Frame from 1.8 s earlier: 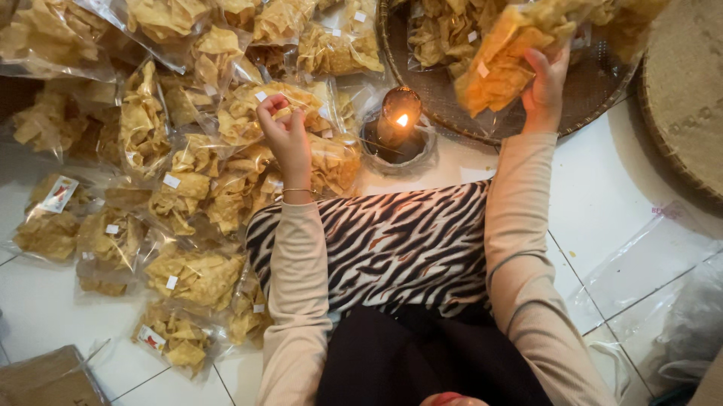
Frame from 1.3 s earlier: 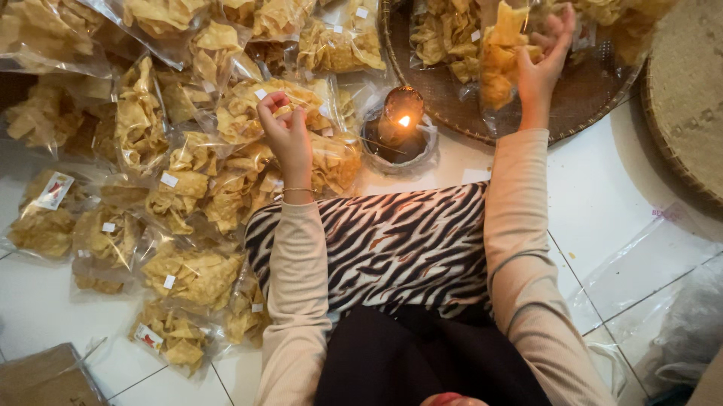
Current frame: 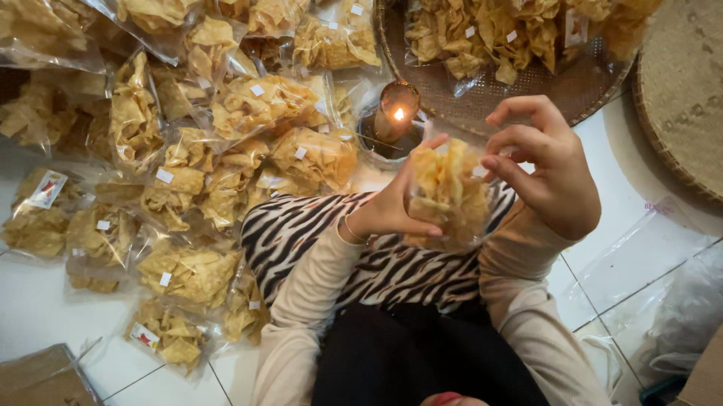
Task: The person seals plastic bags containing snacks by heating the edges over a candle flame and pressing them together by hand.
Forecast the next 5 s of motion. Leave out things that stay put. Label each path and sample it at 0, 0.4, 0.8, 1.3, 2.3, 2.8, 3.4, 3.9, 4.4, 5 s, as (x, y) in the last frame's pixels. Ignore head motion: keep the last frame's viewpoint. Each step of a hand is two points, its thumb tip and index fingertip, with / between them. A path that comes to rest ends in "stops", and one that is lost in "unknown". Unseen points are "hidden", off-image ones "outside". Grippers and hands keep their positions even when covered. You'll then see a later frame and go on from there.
clear plastic bag of yellow chips: (448, 192) (444, 185) (465, 185) (462, 198) (445, 192) (439, 199) (402, 179) (406, 191) (401, 195) (395, 191)
left hand: (439, 240)/(446, 144) (443, 233)/(433, 142) (451, 229)/(443, 147) (446, 237)/(448, 155) (439, 232)/(437, 152) (456, 234)/(438, 161) (411, 196)/(382, 146) (404, 181)/(396, 155) (369, 175)/(373, 170) (350, 176)/(352, 181)
right hand: (484, 164)/(487, 157) (484, 187)/(485, 168) (497, 190)/(492, 159) (489, 217)/(468, 194) (477, 199)/(473, 164) (450, 208)/(441, 189) (421, 166)/(435, 128) (415, 178)/(446, 166) (416, 179)/(448, 168) (441, 155)/(457, 166)

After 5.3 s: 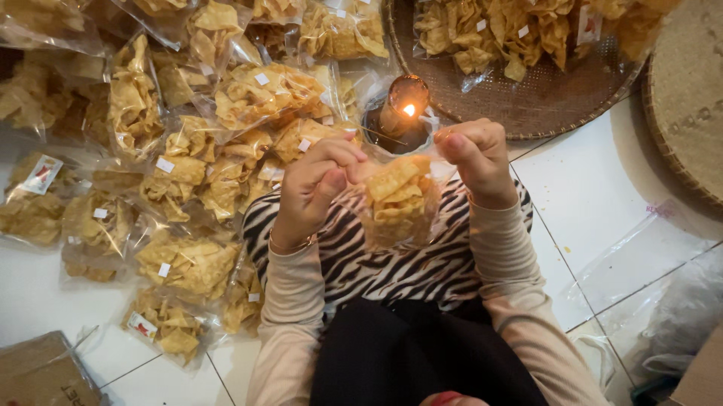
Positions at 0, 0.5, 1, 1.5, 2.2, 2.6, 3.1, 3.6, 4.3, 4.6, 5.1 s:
clear plastic bag of yellow chips: (401, 201) (409, 195) (418, 189) (417, 263) (432, 225) (421, 244) (435, 230) (431, 227) (412, 236) (401, 206) (399, 194)
left hand: (342, 171)/(348, 187) (357, 180)/(359, 183) (381, 174)/(368, 179) (380, 240)/(373, 242) (400, 237)/(390, 237) (388, 260)/(385, 253) (439, 257)/(432, 235) (433, 253)/(430, 233) (404, 211)/(403, 199) (391, 141)/(391, 143) (391, 127)/(389, 129)
right hand: (452, 138)/(464, 165) (473, 145)/(467, 150) (494, 138)/(485, 141) (459, 216)/(462, 232) (500, 205)/(502, 215) (483, 239)/(480, 250) (484, 217)/(481, 232) (445, 249)/(451, 236) (433, 202)/(437, 195) (413, 143)/(415, 141) (417, 130)/(418, 134)

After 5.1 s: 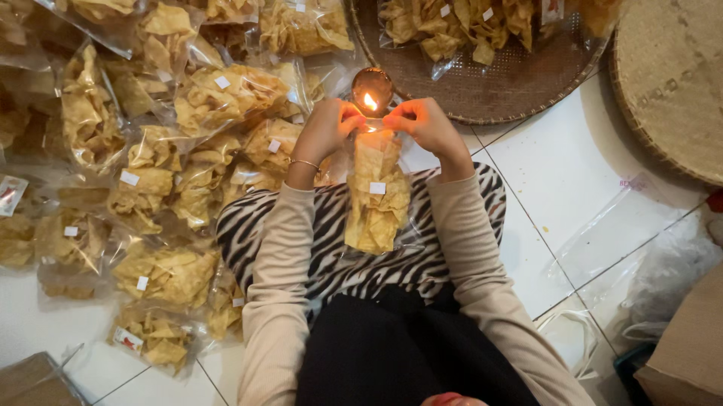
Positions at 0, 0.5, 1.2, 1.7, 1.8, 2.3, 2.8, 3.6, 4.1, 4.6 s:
clear plastic bag of yellow chips: (375, 189) (373, 185) (372, 184) (368, 184) (367, 184) (365, 183) (365, 182) (360, 182) (354, 183) (348, 183)
left hand: (361, 121)/(360, 123) (356, 116)/(354, 120) (356, 113)/(353, 115) (353, 113)/(350, 116) (352, 113)/(349, 115) (349, 111)/(346, 116) (346, 110)/(343, 115) (338, 112)/(335, 116) (332, 113)/(329, 117) (325, 113)/(323, 115)

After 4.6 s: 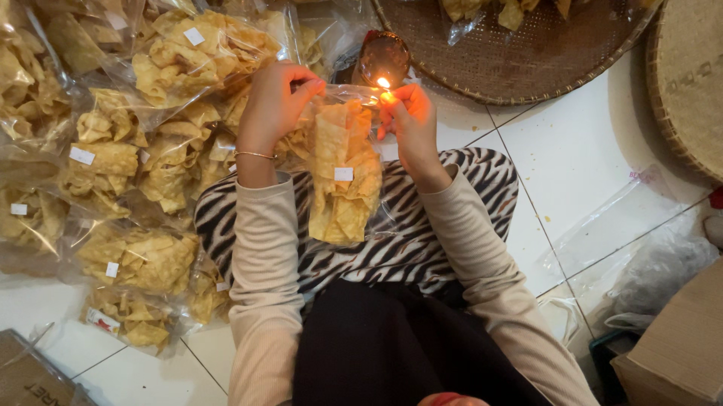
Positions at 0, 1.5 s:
clear plastic bag of yellow chips: (343, 169) (344, 189)
left hand: (320, 84)/(317, 86) (329, 112)/(328, 110)
right hand: (388, 97)/(390, 101) (406, 124)/(408, 111)

